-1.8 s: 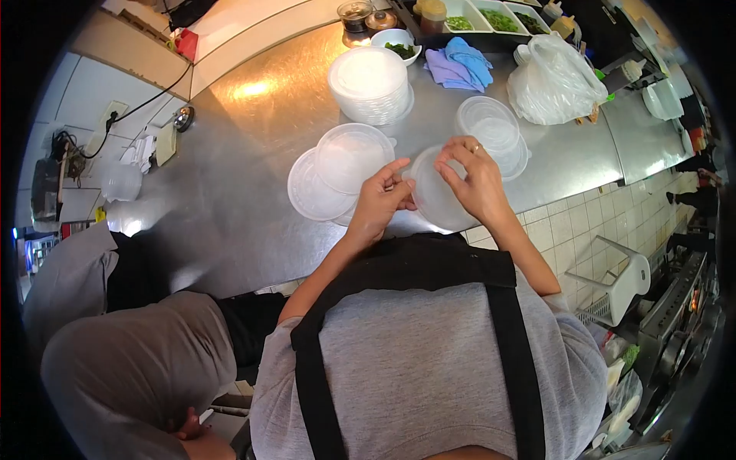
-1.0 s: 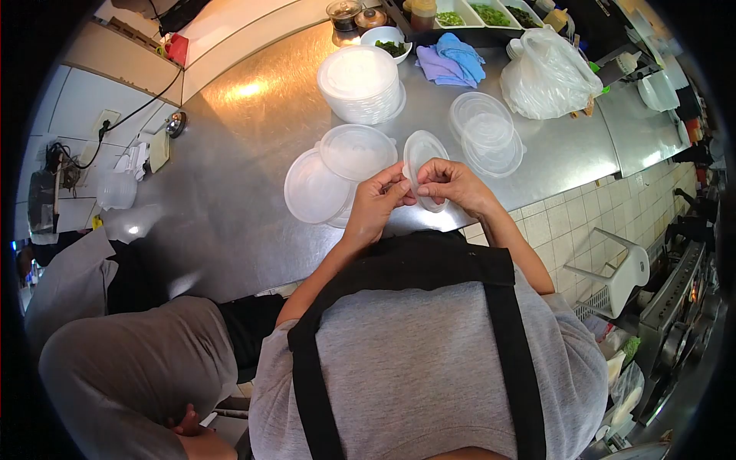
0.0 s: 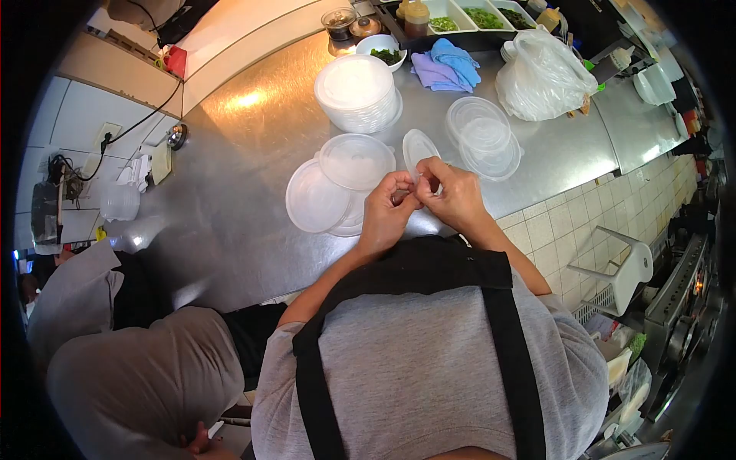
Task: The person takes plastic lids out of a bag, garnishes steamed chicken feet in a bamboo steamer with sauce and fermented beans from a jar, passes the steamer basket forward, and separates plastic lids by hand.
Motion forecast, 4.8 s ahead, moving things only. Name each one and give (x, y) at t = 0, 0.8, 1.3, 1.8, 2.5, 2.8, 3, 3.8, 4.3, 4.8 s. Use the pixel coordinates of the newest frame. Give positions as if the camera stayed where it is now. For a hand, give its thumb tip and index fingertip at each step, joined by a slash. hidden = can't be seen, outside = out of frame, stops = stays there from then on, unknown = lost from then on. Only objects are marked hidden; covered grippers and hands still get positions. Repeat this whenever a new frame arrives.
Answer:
clear round plastic lid: (421, 161) (434, 149) (495, 146) stops
clear round plastic lid: (423, 161) (458, 149) (495, 148) hidden hidden hidden hidden hidden hidden hidden
clear round plastic lid: (355, 162) (355, 162) (355, 162) (360, 161) (415, 160) (421, 171) (421, 170) (421, 171) (417, 160) (409, 149)
clear round plastic lid: (355, 164) (355, 164) (355, 164) (360, 163) (418, 160) (423, 171) (423, 170) (424, 171) (420, 160) (411, 149)
left hand: (417, 193)/(417, 180) (415, 170)/(414, 167) (469, 156)/(471, 155) (324, 148)/(316, 146) (402, 170)/(404, 167) (404, 178)/(409, 174) (405, 178)/(409, 174) (406, 180)/(411, 175) (408, 182)/(412, 179) (419, 183)/(419, 176)
right hand: (424, 180)/(423, 170) (482, 167)/(480, 165) (528, 153)/(524, 159) (404, 168)/(405, 181) (418, 192)/(426, 179) (418, 189)/(420, 178) (419, 188)/(420, 177) (421, 190)/(421, 180) (422, 188)/(422, 173) (426, 176)/(429, 170)

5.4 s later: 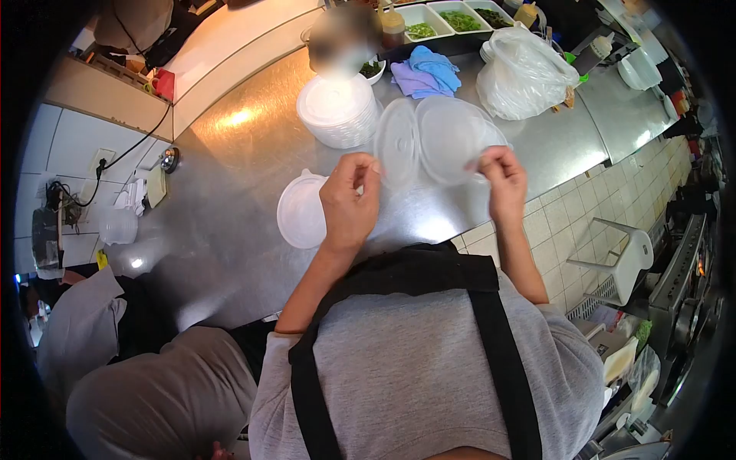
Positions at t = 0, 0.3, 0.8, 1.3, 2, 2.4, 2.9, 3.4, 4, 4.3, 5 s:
clear round plastic lid: (397, 145) (457, 129) (447, 118) stops
clear round plastic lid: (449, 140) (482, 148) (474, 147) stops
clear round plastic lid: (338, 209) (338, 209) (338, 209) (338, 209) (341, 221) (335, 218) (330, 211) (339, 209) (369, 215) stops
clear round plastic lid: hidden hidden (343, 215) (343, 215) (347, 220) (341, 217) (337, 211) (348, 208) (378, 212) stops
left hand: (374, 167)/(376, 166) (449, 148)/(453, 143) (301, 188)/(300, 178) (284, 225)/(281, 219) (312, 235)/(301, 236) (305, 229)/(296, 233) (306, 233)/(296, 239) (324, 238)/(313, 242) (366, 217)/(370, 216) (372, 215)/(372, 214) (363, 207)/(365, 214)
right hand: (482, 157)/(481, 159) (517, 155)/(513, 157) (473, 149)/(473, 152) (336, 190)/(344, 179) (365, 197)/(368, 186) (355, 184)/(351, 173) (347, 181)/(349, 170) (354, 177)/(350, 166) (387, 208)/(377, 204) (387, 217)/(384, 210) (387, 245)/(388, 245)

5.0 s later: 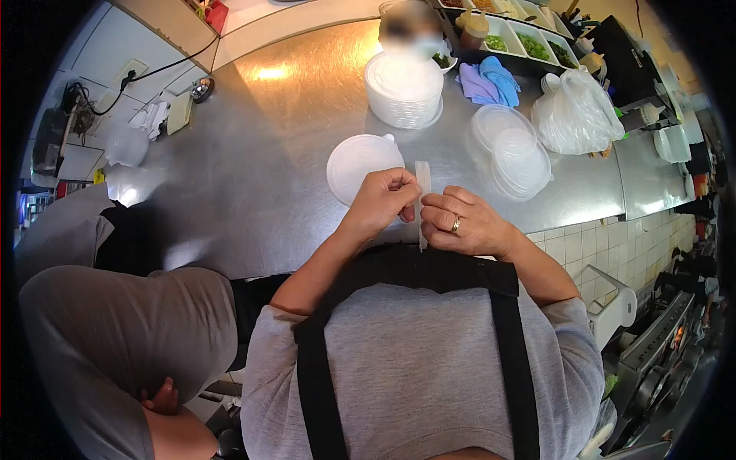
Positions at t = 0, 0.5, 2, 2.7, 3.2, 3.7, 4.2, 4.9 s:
clear round plastic lid: (422, 201) (426, 201) (446, 179) (448, 179) (448, 183) (448, 184) (447, 181) (446, 166)
clear round plastic lid: (424, 201) (428, 201) (447, 181) (449, 179) (449, 184) (449, 184) (448, 181) (446, 166)
left hand: (418, 188)/(417, 195) (423, 178)/(419, 188) (400, 190)/(402, 187) (435, 189)/(438, 185) (431, 190)/(433, 188) (429, 191)/(433, 189) (431, 193)/(433, 189) (441, 197)/(440, 190)
right hand: (432, 232)/(436, 232) (431, 232)/(427, 232) (473, 190)/(477, 169) (441, 194)/(446, 188) (442, 194)/(445, 190) (442, 195)/(444, 191) (440, 197)/(443, 189) (450, 179)/(449, 183)

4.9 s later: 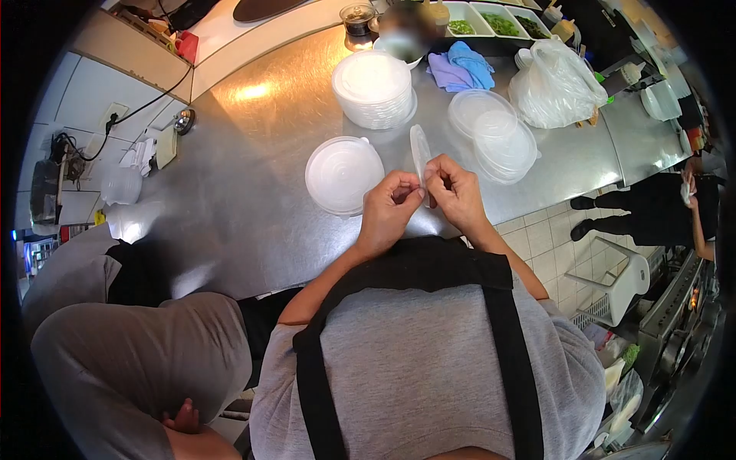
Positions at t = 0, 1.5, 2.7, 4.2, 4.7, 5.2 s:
clear round plastic lid: (421, 161) (472, 109) (472, 109) (472, 109) (472, 109) hidden
clear round plastic lid: (423, 161) (504, 137) (504, 137) (504, 137) (504, 137) hidden
clear round plastic lid: hidden (345, 174) (407, 168) (401, 158) (413, 152) (493, 96)
clear round plastic lid: hidden (345, 176) (408, 169) (402, 158) (416, 151) (518, 122)
left hand: (422, 192)/(420, 186) (315, 171)/(308, 165) (385, 175)/(388, 175) (399, 188)/(398, 180) (398, 173)/(395, 170) (476, 125)/(480, 121)
right hand: (427, 174)/(427, 178) (435, 169)/(436, 164) (414, 209)/(421, 190) (403, 176)/(406, 163) (408, 179)/(412, 173) (549, 146)/(546, 147)

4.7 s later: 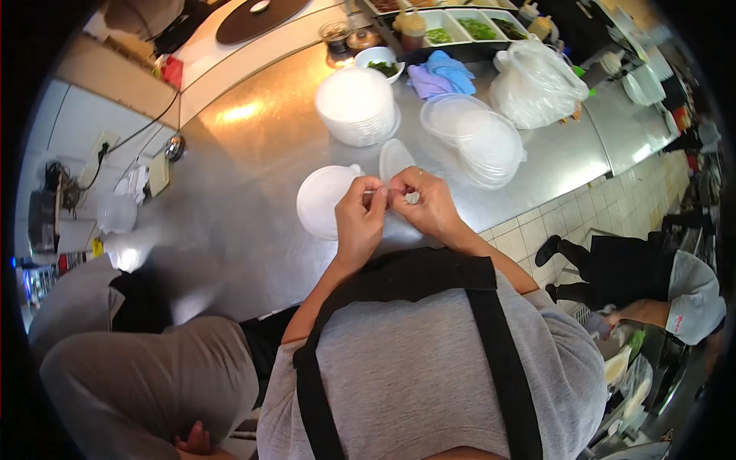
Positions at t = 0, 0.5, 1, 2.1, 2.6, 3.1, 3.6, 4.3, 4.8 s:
short stack of plastic lids: (330, 201) (330, 201) (330, 201) (346, 234) (328, 225) (295, 210) stops
clear round plastic lid: (397, 168) (464, 105) (430, 115) stops
clear round plastic lid: (399, 168) (493, 127) (465, 115) stops
clear round plastic lid: hidden hidden hidden (355, 236) (369, 226) (384, 179) (374, 177) (360, 172) (416, 183)
clear round plastic lid: hidden hidden hidden (358, 236) (372, 225) (386, 177) (378, 175) (364, 171) (417, 182)
clear round plastic lid with tab: hidden hidden hidden (353, 240) (367, 229) (385, 182) (377, 179) (363, 202) (363, 202)
left hand: (384, 190)/(381, 186) (457, 135)/(461, 131) (313, 179)/(312, 174) (344, 229)/(337, 208) (308, 214)/(302, 201) (377, 201)/(377, 194) (384, 207)/(374, 183) (350, 201)/(335, 177) (402, 193)/(408, 189)
right hand: (395, 195)/(398, 189) (532, 147)/(529, 149) (461, 161)/(460, 162) (380, 216)/(373, 201) (403, 224)/(414, 211) (387, 218)/(392, 199) (396, 212)/(399, 206) (412, 201)/(415, 204) (419, 199)/(419, 192)

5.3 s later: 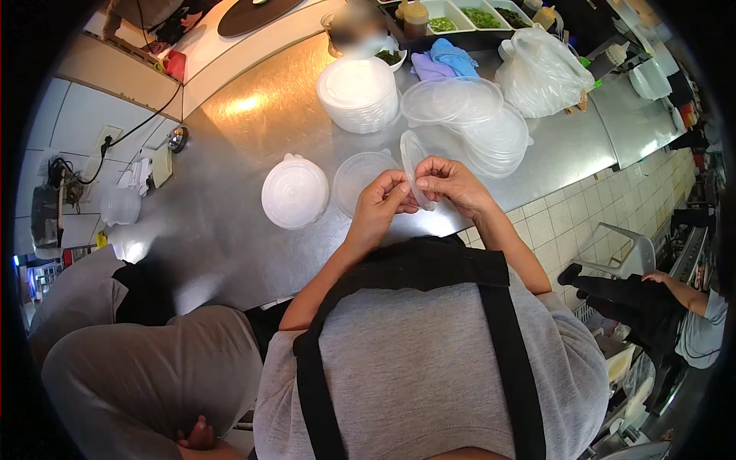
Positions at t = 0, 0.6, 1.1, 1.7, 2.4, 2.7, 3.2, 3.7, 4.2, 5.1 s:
clear round plastic lid: (416, 169) (412, 170) (404, 169) (398, 165) (395, 155) (407, 109) (439, 98) stops
clear round plastic lid: (419, 169) (415, 170) (407, 169) (401, 165) (398, 154) (465, 108) (486, 117) stops
clear round plastic lid with tab: (365, 183) (365, 183) (365, 183) (365, 183) (365, 183) (365, 183) (365, 183) (368, 195) (388, 169) (384, 187)
left hand: (405, 183)/(413, 182) (405, 186)/(411, 184) (413, 195)/(416, 195) (412, 202)/(410, 196) (399, 185)/(396, 180) (394, 153)/(394, 151) (408, 124)/(407, 116) (373, 223)/(364, 205) (373, 182)/(380, 176) (366, 188)/(375, 186)
right hand: (418, 182)/(419, 179) (418, 184)/(417, 180) (416, 180)/(414, 172) (414, 176)/(414, 173) (412, 184)/(414, 182) (507, 135)/(506, 134) (529, 135)/(525, 136) (396, 171)/(401, 162) (384, 195)/(388, 184) (383, 199)/(383, 188)

